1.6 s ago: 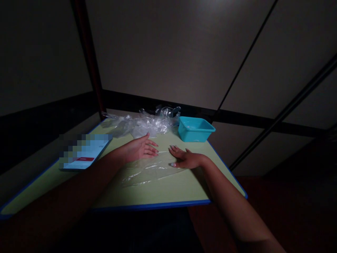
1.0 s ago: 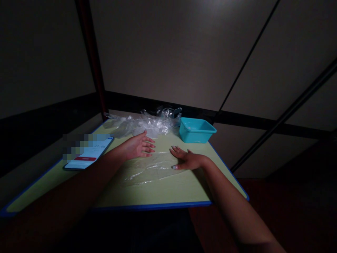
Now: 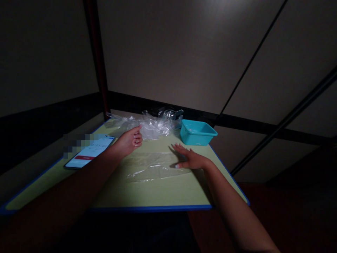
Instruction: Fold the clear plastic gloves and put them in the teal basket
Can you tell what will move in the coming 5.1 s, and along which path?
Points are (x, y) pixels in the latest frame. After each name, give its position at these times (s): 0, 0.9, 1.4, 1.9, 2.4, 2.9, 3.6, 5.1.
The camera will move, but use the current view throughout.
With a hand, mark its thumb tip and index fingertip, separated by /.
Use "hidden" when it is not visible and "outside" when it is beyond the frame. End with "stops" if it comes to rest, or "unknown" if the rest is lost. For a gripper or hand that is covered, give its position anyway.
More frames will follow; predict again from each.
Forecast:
left hand: (143, 128)/(138, 134) (137, 122)/(144, 130) (139, 124)/(132, 134) (134, 121)/(130, 133) (134, 123)/(127, 135) (130, 121)/(124, 138) (125, 120)/(122, 138) (128, 120)/(126, 139)
right hand: (176, 168)/(173, 146) (196, 133)/(198, 143) (203, 131)/(204, 141) (204, 132)/(204, 141) (203, 133)/(205, 142) (203, 134)/(205, 142) (202, 133)/(204, 143) (205, 134)/(207, 143)

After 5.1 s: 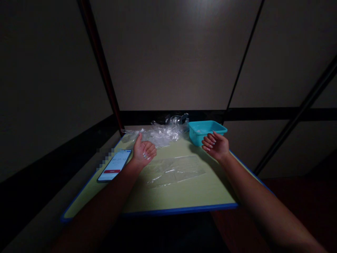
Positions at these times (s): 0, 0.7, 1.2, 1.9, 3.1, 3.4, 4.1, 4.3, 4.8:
left hand: (140, 133)/(141, 150) (140, 133)/(141, 150) (141, 134)/(142, 151) (141, 133)/(143, 151) (141, 132)/(141, 150) (141, 133)/(141, 149) (154, 138)/(156, 145) (148, 135)/(151, 143) (142, 133)/(140, 148)
right hand: (213, 132)/(217, 142) (219, 128)/(218, 142) (223, 128)/(221, 144) (223, 128)/(221, 146) (225, 128)/(222, 145) (226, 128)/(221, 144) (195, 142)/(195, 147) stops

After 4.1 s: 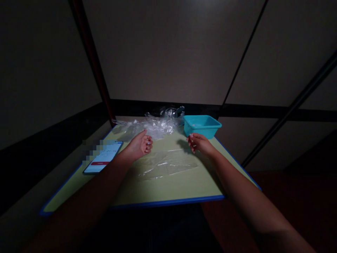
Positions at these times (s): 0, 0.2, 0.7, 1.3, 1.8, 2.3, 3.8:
left hand: (147, 130)/(149, 138) (141, 126)/(143, 135) (134, 124)/(131, 140) (130, 123)/(129, 141) (152, 135)/(154, 147) (133, 123)/(131, 137) (153, 152)/(146, 150)

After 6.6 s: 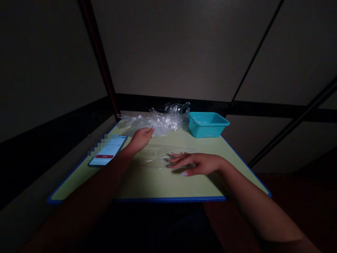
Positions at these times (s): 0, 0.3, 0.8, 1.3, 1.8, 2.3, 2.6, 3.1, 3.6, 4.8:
clear plastic glove: (164, 156) (164, 156) (165, 157) (170, 155) (172, 153) (170, 151) (171, 150) stops
left hand: (154, 128)/(150, 137) (155, 130)/(152, 139) (159, 133)/(155, 141) (173, 161)/(171, 154) (164, 156)/(169, 156) (160, 150)/(158, 153) (160, 148)/(157, 150) (158, 146)/(154, 148) (154, 144)/(148, 146) (152, 141)/(148, 145)
right hand: (184, 177)/(170, 170) (191, 183)/(175, 175) (193, 186)/(174, 172) (189, 173)/(175, 166) (187, 160)/(178, 158) (187, 157)/(181, 152) (189, 151)/(188, 152) (192, 149)/(191, 150) (191, 147)/(193, 150) (192, 147)/(194, 149)

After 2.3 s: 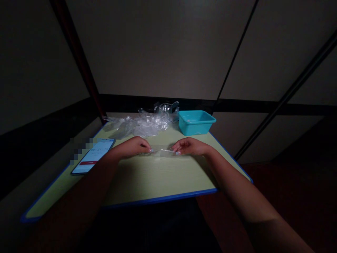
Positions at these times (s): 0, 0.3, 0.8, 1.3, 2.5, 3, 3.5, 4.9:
left hand: (151, 151)/(149, 154) (150, 149)/(148, 151) (149, 147)/(145, 149) (145, 145)/(138, 147) (143, 143)/(139, 146) (143, 142)/(138, 145) (144, 142)/(139, 145) (159, 147)/(158, 137)
right hand: (178, 155)/(172, 151) (180, 149)/(179, 150) (183, 147)/(182, 148) (182, 146)/(184, 148) (183, 146)/(185, 147) (182, 144)/(185, 144) (170, 154)/(166, 141) (169, 156)/(166, 142)

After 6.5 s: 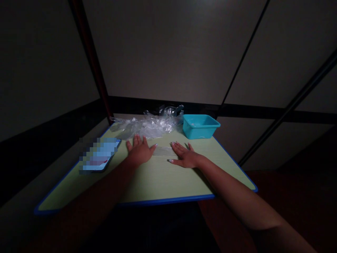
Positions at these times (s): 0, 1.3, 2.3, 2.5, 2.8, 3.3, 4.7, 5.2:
clear plastic glove: (163, 151) (163, 151) (162, 159) (160, 172) (161, 173) (157, 175) (163, 184) (163, 184)
left hand: (156, 145)/(145, 137) (160, 154)/(152, 143) (155, 153)/(152, 148) (157, 159)/(153, 156) (156, 165)/(152, 162) (158, 153)/(154, 158) (163, 163)/(155, 162) (160, 172)/(156, 165)
right hand: (170, 161)/(171, 143) (174, 153)/(174, 141) (175, 162)/(174, 144) (179, 169)/(174, 149) (173, 165)/(172, 159) (172, 164)/(173, 164) (176, 177)/(174, 180) (176, 177)/(175, 180)

